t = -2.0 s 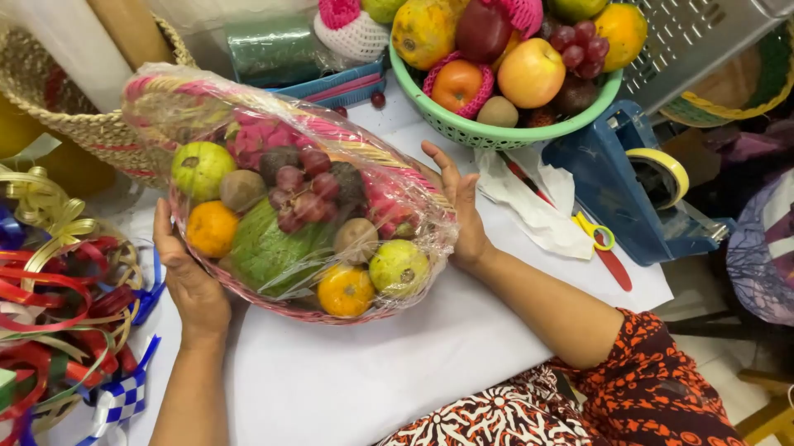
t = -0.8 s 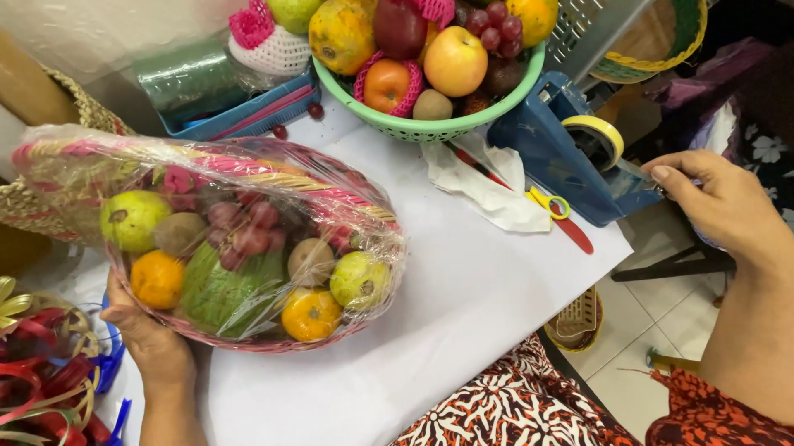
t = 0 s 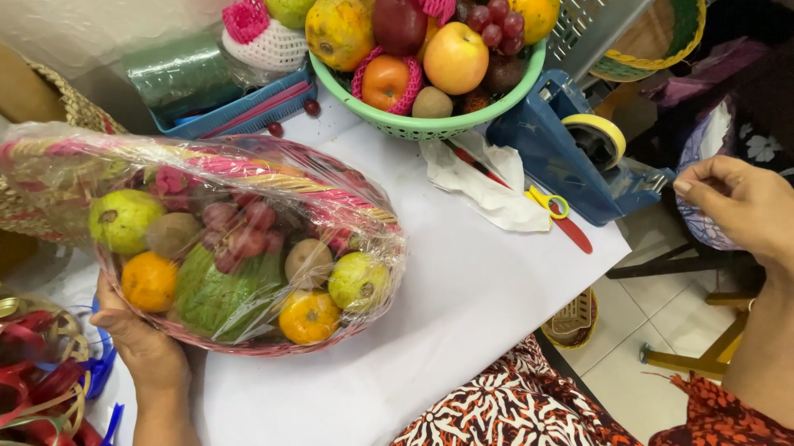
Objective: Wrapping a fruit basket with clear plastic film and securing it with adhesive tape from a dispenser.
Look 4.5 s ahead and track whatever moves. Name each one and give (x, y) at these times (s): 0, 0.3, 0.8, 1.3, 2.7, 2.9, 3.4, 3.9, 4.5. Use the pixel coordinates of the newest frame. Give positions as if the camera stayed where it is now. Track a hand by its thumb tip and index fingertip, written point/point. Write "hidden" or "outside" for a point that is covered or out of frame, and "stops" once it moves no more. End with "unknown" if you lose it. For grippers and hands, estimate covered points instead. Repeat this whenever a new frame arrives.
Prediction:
left hand: (91, 326)/(115, 243) (91, 324)/(106, 246) (83, 333)/(110, 250) (84, 333)/(110, 251) (95, 326)/(111, 246) (95, 327)/(113, 246) (93, 328)/(105, 249) (88, 323)/(115, 242) (75, 330)/(103, 253)
right hand: (679, 182)/(682, 188) (670, 189)/(667, 195) (668, 187)/(669, 186) (670, 189)/(675, 188) (419, 244)/(404, 226) (418, 244)/(403, 222) (402, 241)/(393, 220) (401, 247)/(378, 205) (397, 252)/(384, 195)

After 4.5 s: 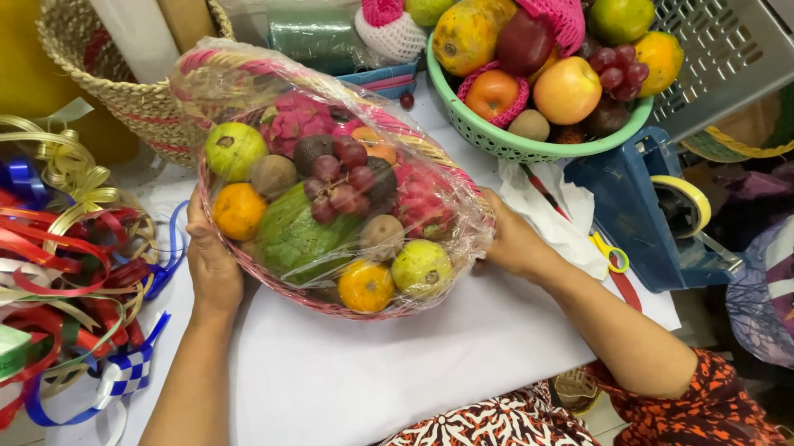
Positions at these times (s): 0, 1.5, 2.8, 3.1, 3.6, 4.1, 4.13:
plastic-wrapped pink wicker fruit basket: (335, 192) (340, 191) (337, 192) (341, 197) (354, 209) (336, 203) (335, 205)
left hand: (187, 224)/(213, 169) (179, 227)/(201, 175) (168, 248)/(181, 200) (179, 241)/(205, 175) (194, 183)/(244, 143) (179, 161)/(243, 131) (177, 163)/(242, 133)
right hand: (455, 252)/(456, 196) (464, 280)/(458, 269) (469, 173)/(448, 165) (484, 154)/(411, 151) (504, 207)/(447, 181) (501, 207)/(443, 182) (498, 205)/(443, 182)

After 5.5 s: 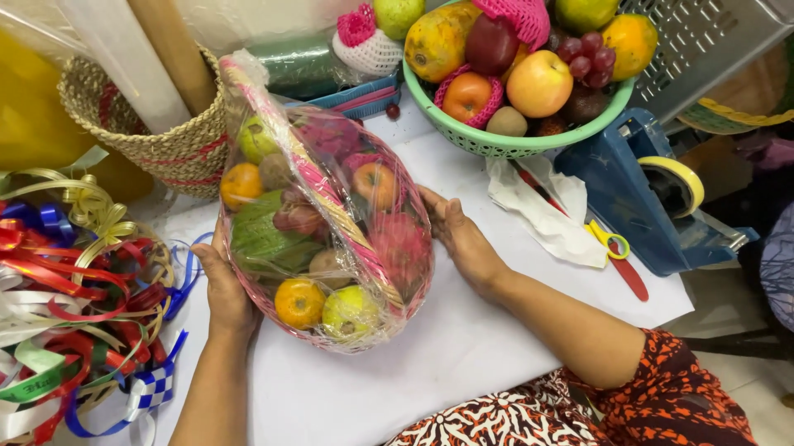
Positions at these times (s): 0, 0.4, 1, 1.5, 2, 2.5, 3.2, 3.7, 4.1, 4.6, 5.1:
plastic-wrapped pink wicker fruit basket: (326, 221) (324, 222) (323, 223) (306, 230) stops
left hand: (193, 245)/(229, 194) (195, 244)/(230, 199) (209, 237)/(230, 199) (185, 230)/(218, 200) (183, 231)/(224, 202) (181, 233)/(221, 201) (181, 235)/(221, 204) (179, 236)/(225, 203) (180, 236)/(223, 203) (176, 235)/(221, 200) (175, 233)/(223, 201)
right hand: (454, 194)/(411, 186) (509, 210)/(493, 182) (416, 290)/(429, 273) (406, 320)/(411, 300) (724, 204)/(722, 201) (714, 224)/(705, 228) (742, 250)/(738, 258) (735, 254)/(736, 252) (740, 254)/(739, 252) (737, 257)/(732, 260) outside/(792, 257)

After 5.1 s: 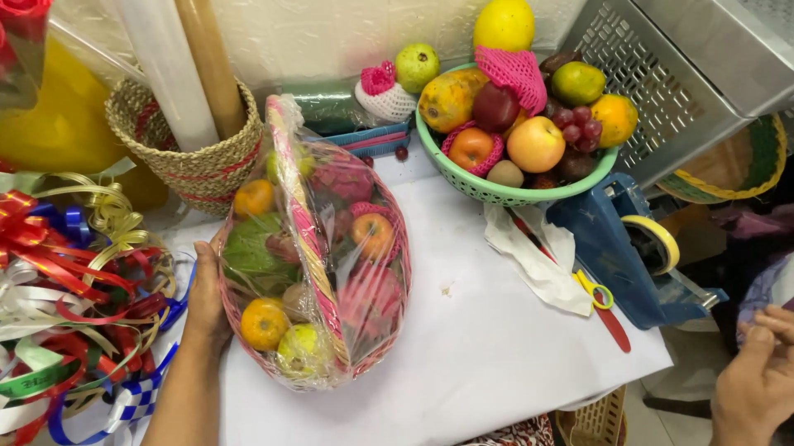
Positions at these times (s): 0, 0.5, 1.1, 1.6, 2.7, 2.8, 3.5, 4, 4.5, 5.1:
right hand: (765, 328)/(760, 316) (439, 255)/(426, 230) (428, 259)/(429, 245) (408, 271)/(402, 256) (406, 276)/(405, 270) (404, 274)/(404, 269) (415, 304)/(405, 296) (417, 300)/(400, 283) (421, 295)/(402, 275) (455, 284)/(444, 268)

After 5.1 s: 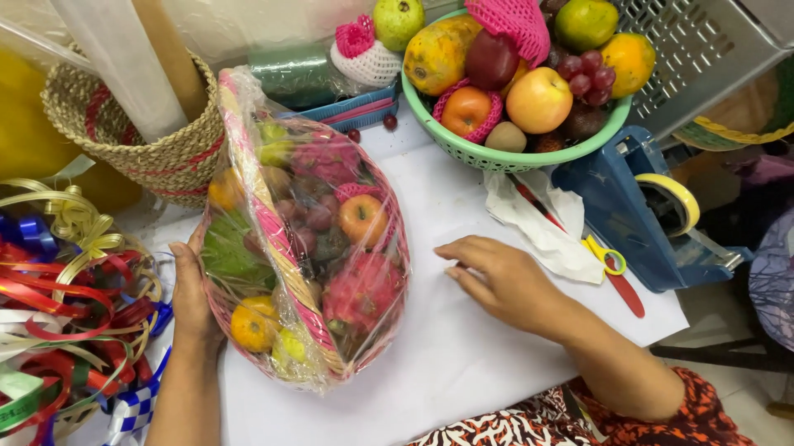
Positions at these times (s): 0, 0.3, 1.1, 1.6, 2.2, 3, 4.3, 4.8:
right hand: (457, 265)/(443, 249) (698, 217)/(694, 210) (748, 255)/(745, 265) (740, 264)/(736, 271) (742, 268)/(732, 273) (738, 289)/(730, 287) (410, 264)/(404, 254) (434, 252)/(433, 244)

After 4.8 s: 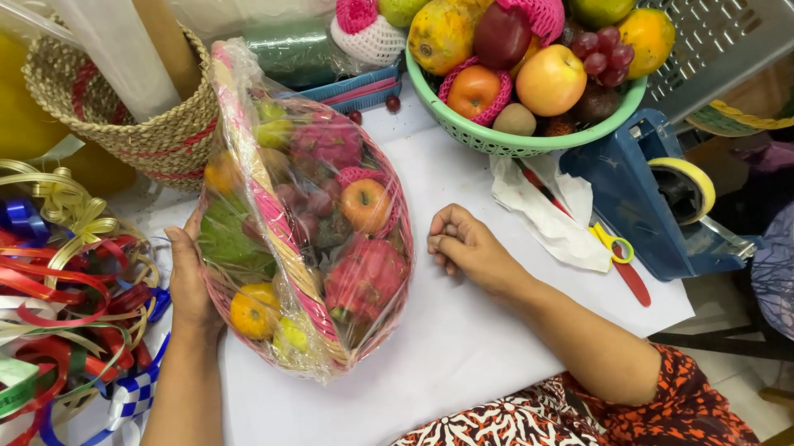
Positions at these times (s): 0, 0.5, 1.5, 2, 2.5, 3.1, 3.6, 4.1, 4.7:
right hand: (432, 241)/(431, 233) (410, 258)/(405, 246) (405, 264)/(400, 259) (406, 259)/(405, 258) (412, 300)/(397, 266) (426, 291)/(404, 262) (428, 302)/(403, 275) (422, 284)/(406, 257) (433, 281)/(417, 240)

